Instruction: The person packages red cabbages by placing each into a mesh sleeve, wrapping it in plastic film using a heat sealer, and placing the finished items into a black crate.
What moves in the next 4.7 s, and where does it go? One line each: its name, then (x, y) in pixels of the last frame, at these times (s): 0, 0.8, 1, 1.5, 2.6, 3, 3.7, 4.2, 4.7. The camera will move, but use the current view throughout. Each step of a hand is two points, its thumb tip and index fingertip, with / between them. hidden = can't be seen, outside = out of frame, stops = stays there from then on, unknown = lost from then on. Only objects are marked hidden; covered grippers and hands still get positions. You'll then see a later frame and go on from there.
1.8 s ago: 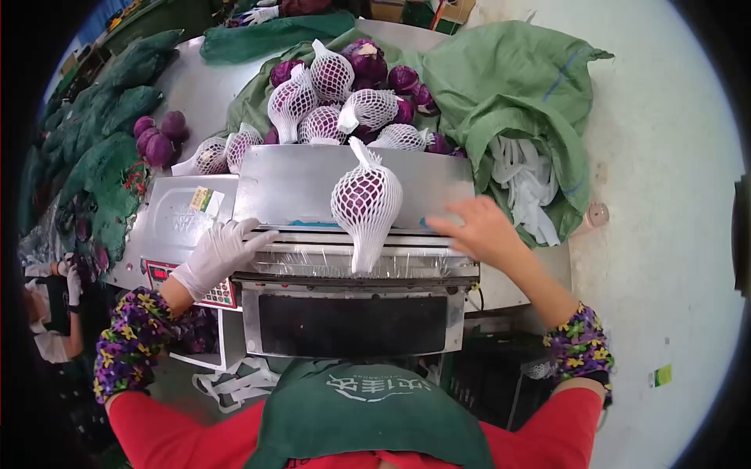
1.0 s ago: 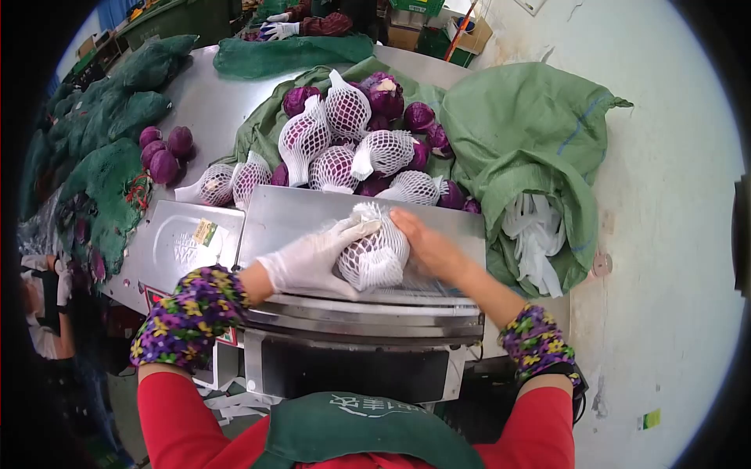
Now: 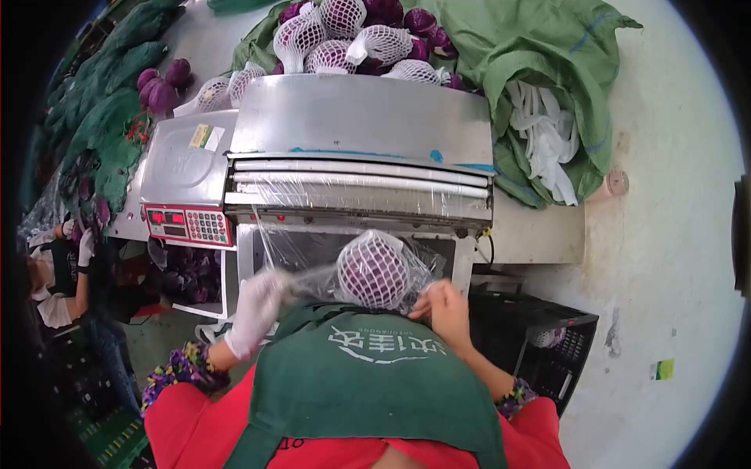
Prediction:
red cabbage in white mesh sleeve: (374, 271) (396, 349) (368, 344) (368, 342) hidden hidden (536, 360) stops
red cabbage in white mesh sleeve: (298, 39) hidden hidden hidden (304, 27) (317, 25) (388, 126) (388, 126) (376, 230)
left hand: (286, 266)/(292, 271) (399, 341)/(413, 332) (350, 291)/(383, 310) (404, 315)/(413, 328) (314, 42)/(282, 18) (289, 6)/(292, 19) (256, 183)/(287, 166) (313, 145)/(321, 59) (354, 163)/(376, 209)
right hand: (427, 288)/(420, 291) (416, 298)/(421, 303) (402, 302)/(411, 305) (405, 371)/(427, 337) (345, 29)/(349, 22) (313, 21)/(334, 1) (460, 194)/(442, 182) (521, 112)/(522, 96) (401, 231)/(392, 204)

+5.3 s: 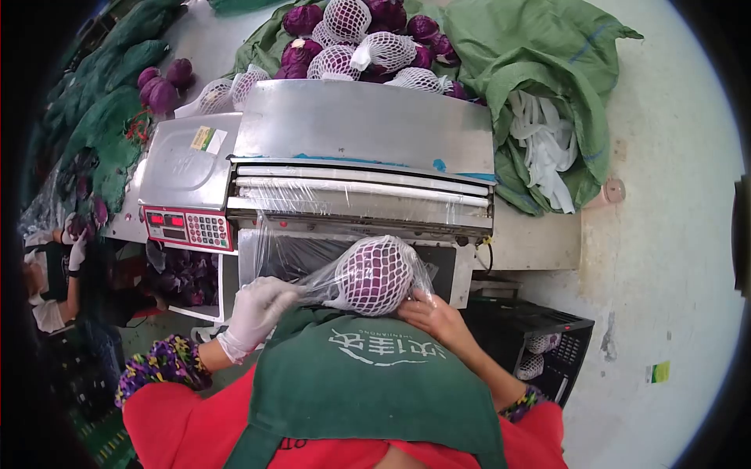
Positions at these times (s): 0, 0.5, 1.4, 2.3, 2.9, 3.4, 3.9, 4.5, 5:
red cabbage in white mesh sleeve: (374, 276) (383, 327) (363, 391) (525, 384) hidden hidden hidden hidden hidden
red cabbage in white mesh sleeve: (386, 50) (386, 50) (386, 50) (386, 50) (389, 48) (391, 39) (389, 127) (430, 133) (418, 130)
left hand: (294, 296)/(297, 286) (358, 322)/(359, 325) (388, 376)/(400, 349) (439, 292)/(439, 282) (372, 32)/(361, 36) outside/(362, 18) (369, 99)/(368, 97) (316, 204)/(326, 199) (404, 162)/(423, 89)
right hand: (428, 293)/(408, 291) (398, 321)/(390, 318) (360, 363)/(352, 353) (548, 372)/(546, 373) (392, 63)/(408, 54) (408, 16)/(423, 8) (418, 76)/(398, 84) (457, 210)/(452, 209) (460, 142)/(452, 108)

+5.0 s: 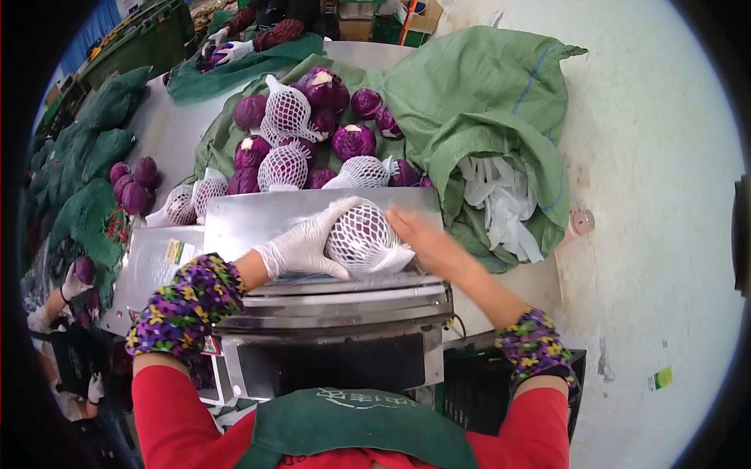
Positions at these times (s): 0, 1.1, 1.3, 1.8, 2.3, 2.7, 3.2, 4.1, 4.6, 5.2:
red cabbage in white mesh sleeve: (361, 237) (353, 376) (370, 403) (393, 431) outside (487, 464) (522, 446) hidden hidden hidden
red cabbage in white mesh sleeve: (283, 169) (283, 169) (283, 169) hidden hidden hidden hidden (288, 170) (294, 182) (301, 248)
left hand: (348, 280)/(357, 199) (266, 381)/(273, 392) (272, 402)/(283, 413) (383, 417)/(390, 412) (366, 467)/(366, 422) (494, 462)/(495, 448) (449, 432)/(448, 420) (280, 140)/(274, 153) (237, 139)/(275, 137) (206, 312)/(221, 290)
right hand: (404, 240)/(389, 212) (408, 388)/(396, 389) (438, 374)/(432, 386) (387, 397)/(389, 401) (350, 439)/(341, 437) outside/(504, 442) (540, 439)/(544, 445) (295, 177)/(309, 164) (319, 149)/(300, 140) (425, 299)/(397, 288)

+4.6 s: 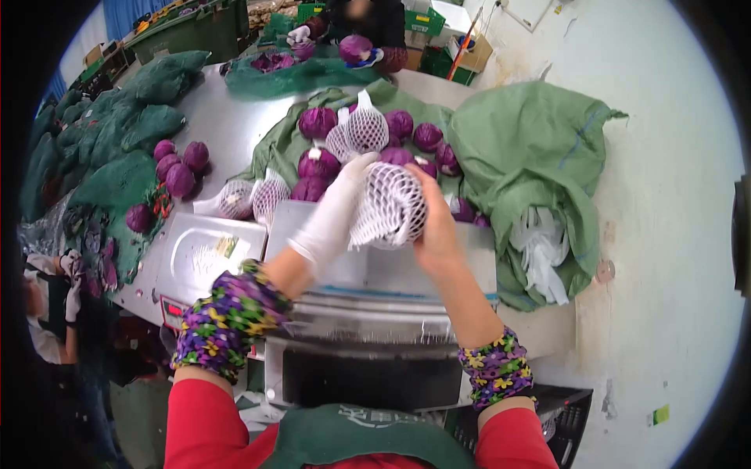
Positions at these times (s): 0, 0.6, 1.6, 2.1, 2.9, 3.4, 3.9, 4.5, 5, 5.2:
red cabbage in white mesh sleeve: (388, 204) (378, 266) (395, 279) (389, 392) (396, 420) (388, 454) outside outside outside hidden
left hand: (362, 154)/(384, 159) (265, 313)/(289, 294) (371, 262)/(375, 265) (362, 378)/(380, 391) (374, 418)/(374, 420) (376, 411)/(402, 427) (409, 450)/(416, 449) (502, 453)/(495, 451) (476, 446)/(472, 443) (443, 437)/(445, 432)
right hand: (427, 181)/(406, 167) (480, 325)/(460, 312) (417, 313)/(416, 266) (420, 410)/(407, 407) (420, 416)/(414, 415) (418, 431)/(425, 430) outside/(413, 448) outside outside outside

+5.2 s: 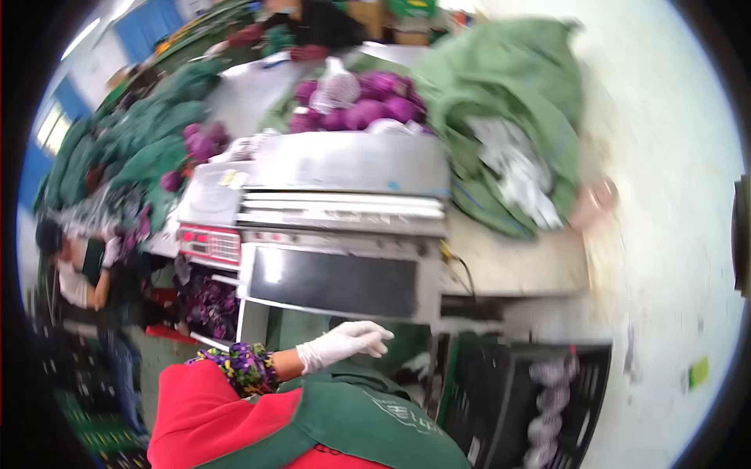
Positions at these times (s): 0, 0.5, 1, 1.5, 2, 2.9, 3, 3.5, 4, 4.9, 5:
red cabbage in white mesh sleeve: hidden (240, 149) (240, 118) (333, 166) (330, 165) (323, 225) (321, 256) (327, 275) (353, 348) (364, 353) (430, 384)
left hand: (381, 341)/(391, 343) (238, 156)/(234, 131) (226, 111)/(232, 104) (299, 185)/(316, 146) (260, 205)/(277, 200) (300, 187)/(320, 212) (300, 219)/(322, 245) (261, 276)/(263, 277) (335, 332)/(341, 337) (353, 300)/(378, 314) (386, 327)/(411, 330)
right hand: outside (508, 210)/(513, 205) (322, 130)/(325, 126) (350, 166)/(357, 149) (385, 212)/(382, 209) (330, 232)/(340, 230) (328, 256)/(335, 266) (368, 306)/(366, 306) (361, 333)/(357, 333) (385, 347)/(386, 322) (465, 384)/(457, 356)

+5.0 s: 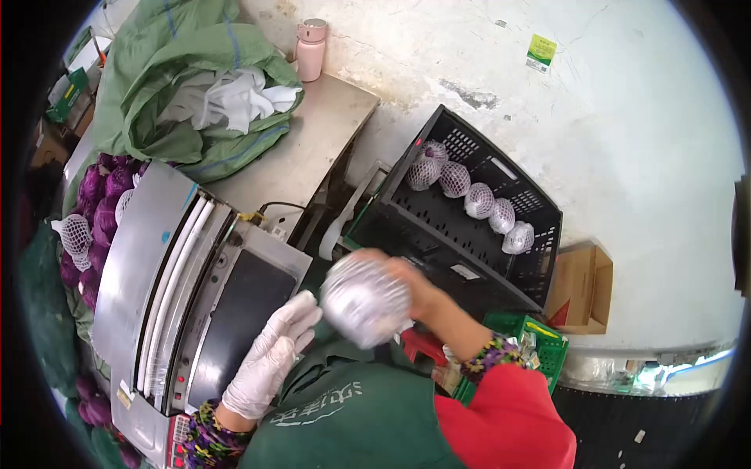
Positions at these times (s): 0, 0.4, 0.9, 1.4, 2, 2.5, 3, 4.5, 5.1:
red cabbage in white mesh sleeve: hidden hidden (104, 333) (99, 301) (119, 300) (119, 300) (170, 331) (299, 378) (306, 410)
left hand: (274, 330)/(294, 299) (230, 328)/(241, 311) (92, 328)/(94, 332) (82, 316)/(76, 287) (146, 389)/(141, 371) (113, 364)/(78, 344) (130, 345)/(166, 340) (258, 350)/(279, 343) (261, 409)/(281, 388)
right hand: (379, 267)/(348, 260) (417, 182)/(408, 186) (400, 139)/(409, 134) (108, 245)/(111, 225) (194, 236)/(176, 249) (95, 219)/(85, 221) (187, 321)/(174, 308) (239, 334)/(245, 328) (274, 396)/(261, 398)

